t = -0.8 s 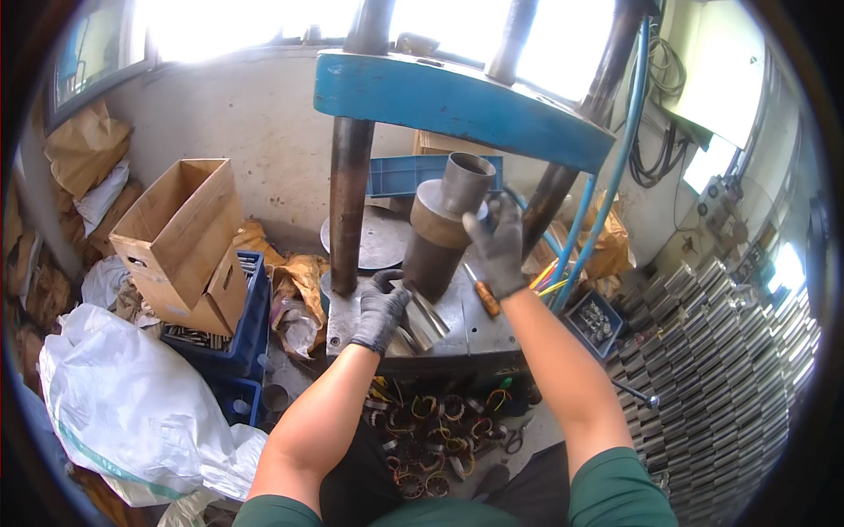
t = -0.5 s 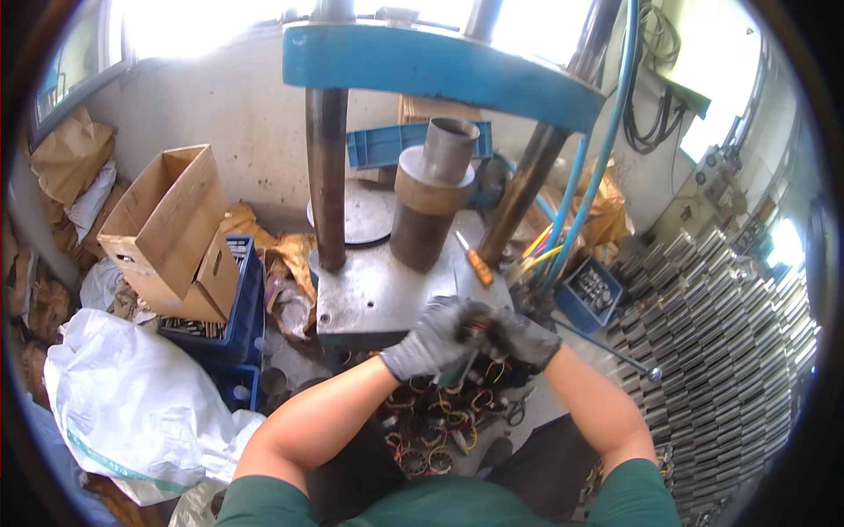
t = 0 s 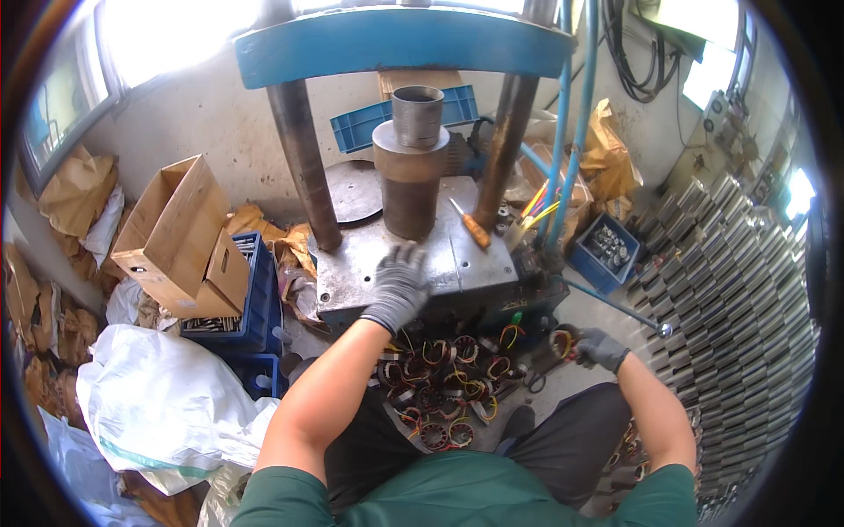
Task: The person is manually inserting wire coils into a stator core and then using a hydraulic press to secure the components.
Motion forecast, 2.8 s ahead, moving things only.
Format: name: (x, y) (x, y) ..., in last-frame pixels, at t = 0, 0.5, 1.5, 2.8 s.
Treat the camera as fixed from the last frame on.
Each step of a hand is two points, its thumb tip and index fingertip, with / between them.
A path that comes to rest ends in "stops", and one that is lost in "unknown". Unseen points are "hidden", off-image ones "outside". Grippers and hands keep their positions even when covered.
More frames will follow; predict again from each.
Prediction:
steel cylinder housing with wired stator: (554, 348) (608, 392) (617, 435) hidden
left hand: (428, 284)/(417, 249) (388, 281)/(381, 253) (400, 388)/(404, 374) (452, 307)/(462, 295)
right hand: (576, 348)/(570, 347) (608, 405)/(606, 408) (629, 433)/(621, 441) (473, 387)/(489, 376)

